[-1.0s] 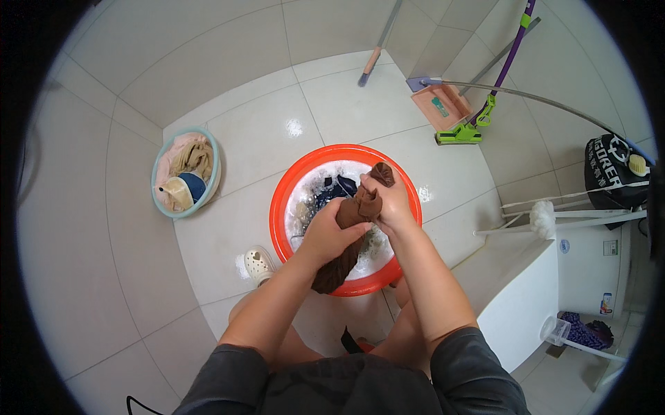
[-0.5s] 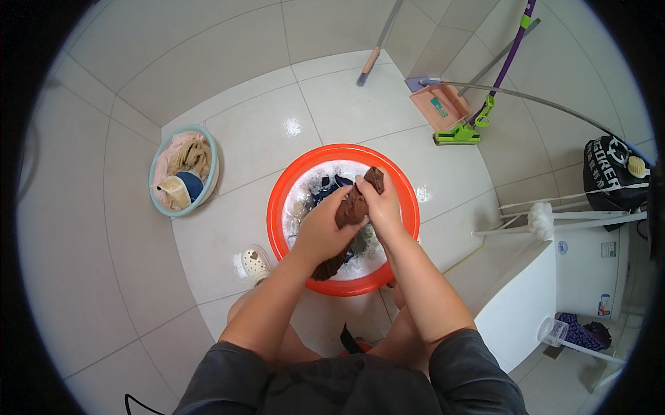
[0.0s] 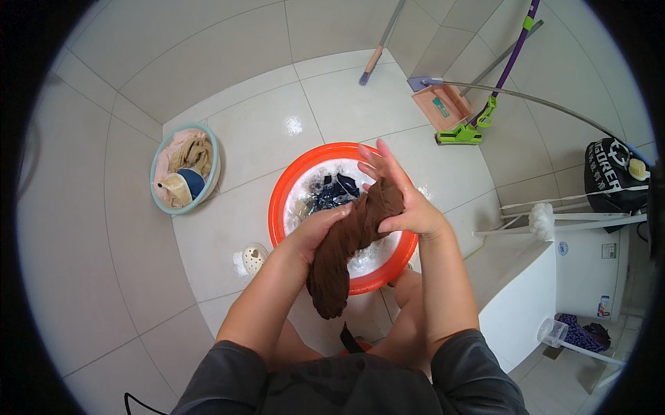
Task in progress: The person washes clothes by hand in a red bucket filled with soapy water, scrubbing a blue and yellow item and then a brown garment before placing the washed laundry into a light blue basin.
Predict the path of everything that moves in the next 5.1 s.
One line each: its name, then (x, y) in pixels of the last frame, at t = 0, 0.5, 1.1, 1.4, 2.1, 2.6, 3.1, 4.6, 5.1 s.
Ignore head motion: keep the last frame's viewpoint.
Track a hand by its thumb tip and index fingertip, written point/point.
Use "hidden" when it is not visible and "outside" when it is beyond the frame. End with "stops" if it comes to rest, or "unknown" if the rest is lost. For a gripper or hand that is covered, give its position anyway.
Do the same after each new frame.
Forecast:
brown garment: (348, 230) (354, 213) (363, 216) (338, 184) (288, 194) (294, 188) (323, 175) (161, 180) (165, 196)
left hand: (349, 202)/(365, 211) (369, 226)/(364, 212) (366, 228)/(353, 213) (352, 195)/(343, 176) (253, 165)/(263, 169) (270, 166)/(283, 164) (339, 201)/(328, 171) (165, 196)/(169, 189) (186, 187)/(185, 178)
right hand: (379, 228)/(375, 144) (375, 164)/(367, 174) (389, 166)/(376, 185) (395, 156)/(366, 153) (336, 219)/(317, 188) (334, 205)/(336, 181) (366, 172)/(359, 165) (334, 197)/(321, 201) (330, 199)/(321, 202)

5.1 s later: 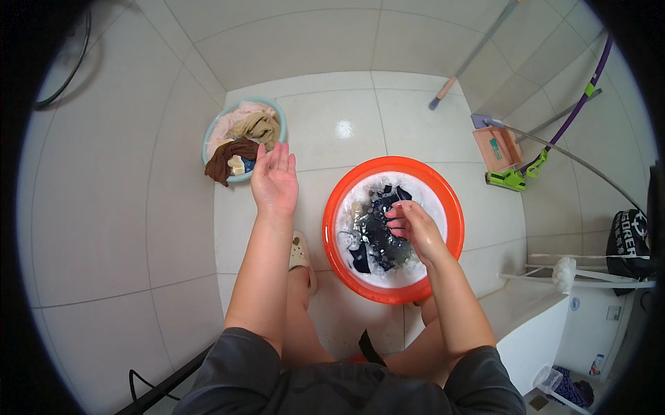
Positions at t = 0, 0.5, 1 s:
left hand: (268, 153)/(262, 145) (287, 152)/(280, 134) (307, 154)/(307, 134)
right hand: (405, 205)/(393, 206) (409, 229)/(411, 206) (477, 185)/(444, 171)

